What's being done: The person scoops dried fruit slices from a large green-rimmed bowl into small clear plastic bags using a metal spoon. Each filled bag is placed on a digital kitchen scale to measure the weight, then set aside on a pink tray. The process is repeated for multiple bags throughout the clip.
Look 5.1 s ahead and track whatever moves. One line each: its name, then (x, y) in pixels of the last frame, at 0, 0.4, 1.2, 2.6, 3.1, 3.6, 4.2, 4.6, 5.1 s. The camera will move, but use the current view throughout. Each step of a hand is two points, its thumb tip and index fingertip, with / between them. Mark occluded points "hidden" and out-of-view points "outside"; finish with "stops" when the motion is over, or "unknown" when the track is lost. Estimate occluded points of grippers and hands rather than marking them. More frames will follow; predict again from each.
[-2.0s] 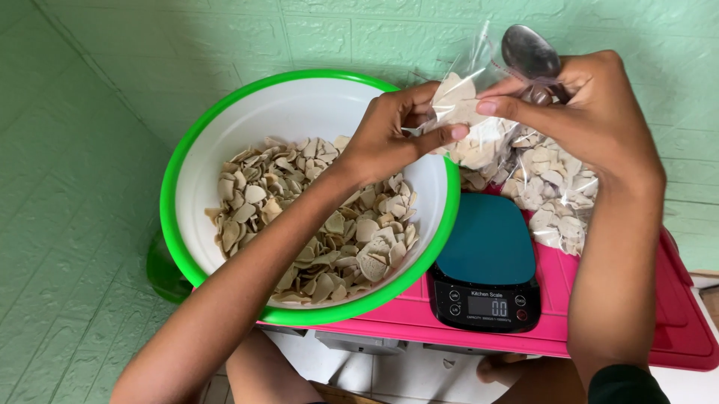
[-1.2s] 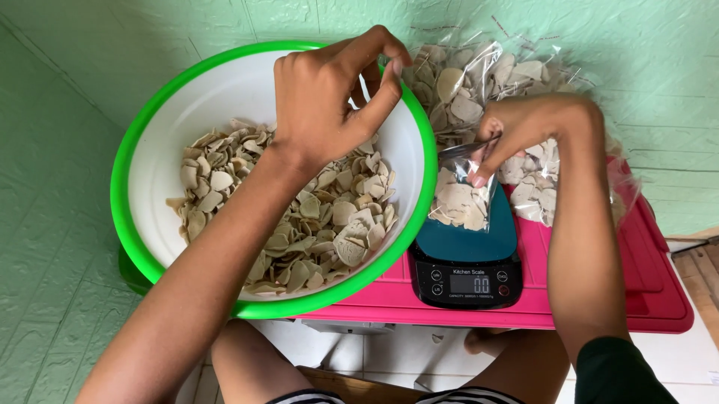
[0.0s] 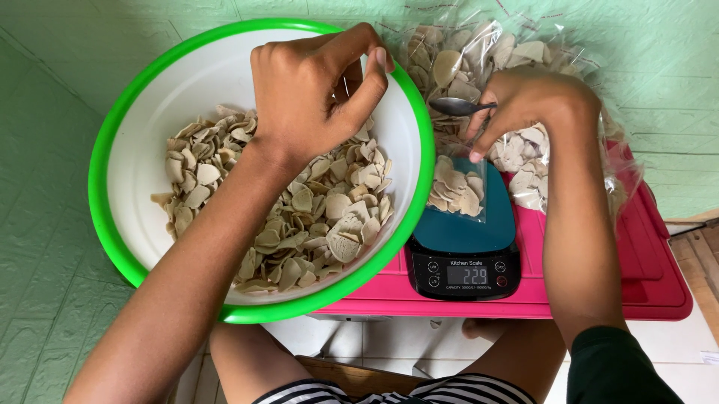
metal spoon: (465, 107) (447, 134) (436, 76) (356, 214) hidden hidden (314, 204) (353, 173) (377, 73)
small clear plastic bag of dried slices: (456, 183) (456, 186) (406, 138) (330, 56) (336, 87) (325, 72) (320, 99) (332, 100) (349, 141)
left hand: (379, 49)/(368, 76) (379, 42)/(365, 71) (423, 166)/(419, 157) (355, 72)/(323, 39) (360, 83)/(329, 85) (360, 81)/(328, 67) (317, 134)/(311, 91) (346, 142)/(320, 97) (365, 171)/(371, 121)
right hand: (474, 162)/(470, 141) (456, 179)/(471, 154) (409, 110)/(412, 99) (382, 205)/(393, 212) (357, 185)/(369, 201) (344, 199)/(328, 210) (363, 187)/(312, 203) (413, 160)/(355, 167) (486, 85)/(403, 72)

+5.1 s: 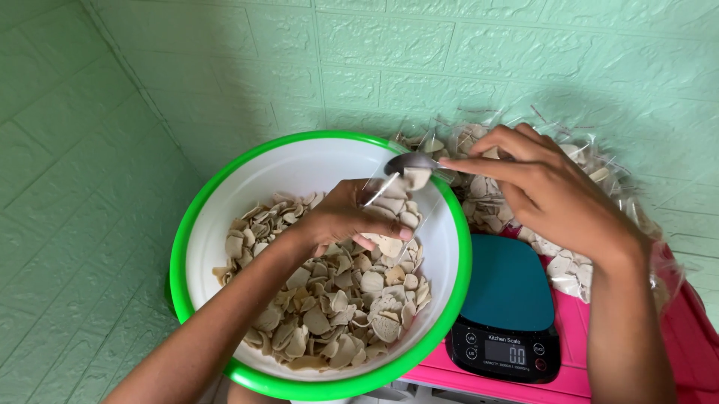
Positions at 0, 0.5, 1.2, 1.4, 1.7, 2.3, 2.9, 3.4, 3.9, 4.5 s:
metal spoon: (425, 163) (403, 185) (495, 260) (512, 265) (504, 269) (494, 265) (496, 263) (490, 259) (497, 232) (385, 237)
small clear plastic bag of dried slices: (395, 211) (394, 218) (468, 255) (461, 247) (461, 247) (461, 247) (461, 247) (461, 247) (423, 200) (346, 151)
left hand: (407, 236)/(414, 196) (417, 235)/(409, 196) (388, 245)/(410, 235) (381, 253)/(396, 241) (374, 255)/(382, 238) (379, 233)/(386, 215) (382, 230)/(398, 217) (387, 230)/(398, 212) (396, 208)/(412, 177) (360, 181)/(346, 142)
right hand: (513, 180)/(446, 164) (410, 194)/(405, 176) (495, 240)/(494, 252) (517, 236)/(507, 231) (512, 240)/(502, 237) (496, 245)/(492, 228) (495, 243)/(495, 226) (486, 244)/(481, 233) (451, 170)/(446, 172) (411, 224)/(377, 168)

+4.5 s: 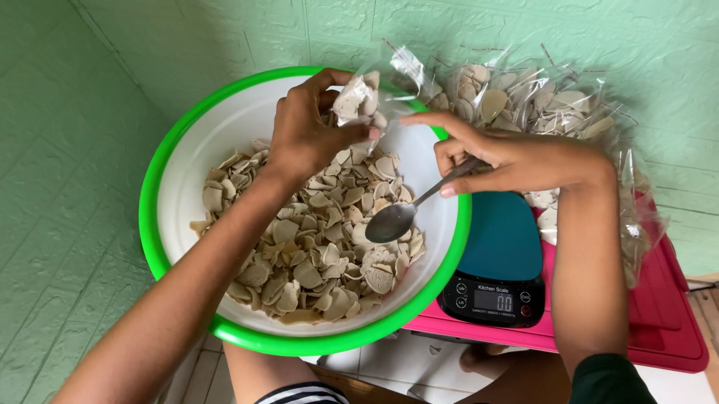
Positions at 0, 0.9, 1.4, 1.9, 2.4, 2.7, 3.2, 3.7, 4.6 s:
metal spoon: (411, 208) (367, 218) (346, 239) (332, 243) (322, 238) (419, 157) (456, 68) (420, 163) (478, 197)
small clear plastic bag of dried slices: (366, 99) (355, 91) (351, 99) (355, 101) (358, 108) (371, 139) (410, 149) (429, 175) (457, 212)
left hand: (381, 137)/(363, 87) (368, 116)/(350, 87) (363, 125)/(343, 86) (357, 128)/(348, 88) (363, 134)/(351, 93) (369, 182)/(367, 136) (404, 177)/(411, 146) (424, 186)/(437, 155) (373, 168)/(362, 164)
right hand: (445, 193)/(403, 122) (385, 205)/(373, 213) (371, 224)/(354, 232) (368, 230)/(347, 236) (364, 225)/(331, 230) (480, 155)/(441, 146) (504, 101)/(495, 70) (441, 171)/(440, 138) (497, 190)/(484, 191)

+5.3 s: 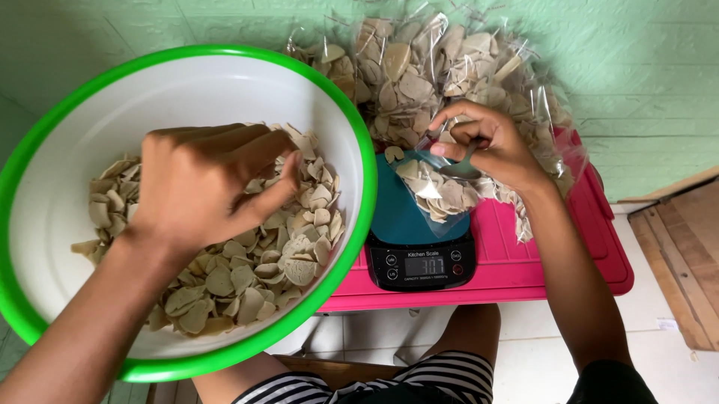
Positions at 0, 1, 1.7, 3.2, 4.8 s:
metal spoon: (461, 167) (406, 138) (396, 131) (382, 148) (379, 135)
small curved dried slice: (393, 153) (393, 153) (393, 153) (393, 153) (348, 136)
left hand: (291, 156)/(275, 172) (316, 198)/(308, 219) (417, 344)/(402, 319) (385, 231)/(341, 175) unknown
right hand: (434, 153)/(432, 133) (451, 125)/(437, 131) (436, 121)/(422, 117) (418, 131)/(410, 137) (422, 121)/(420, 142)

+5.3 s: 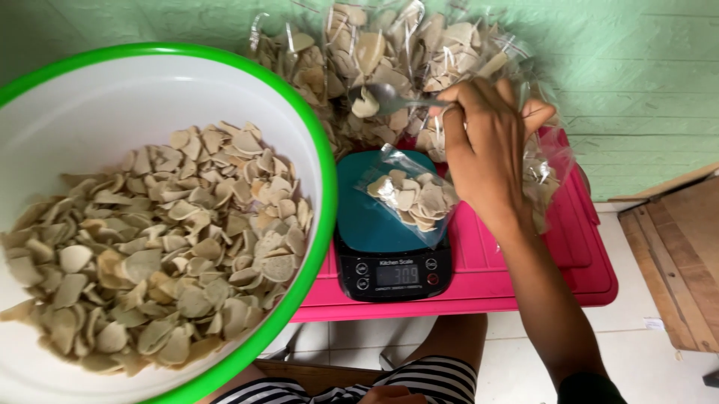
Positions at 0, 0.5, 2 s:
metal spoon: (399, 101) hidden (622, 31)
small clear plastic bag of dried slices: (412, 196) (444, 182) hidden
right hand: (453, 109)/(443, 110) (434, 138)/(444, 116) (601, 65)/(594, 79)

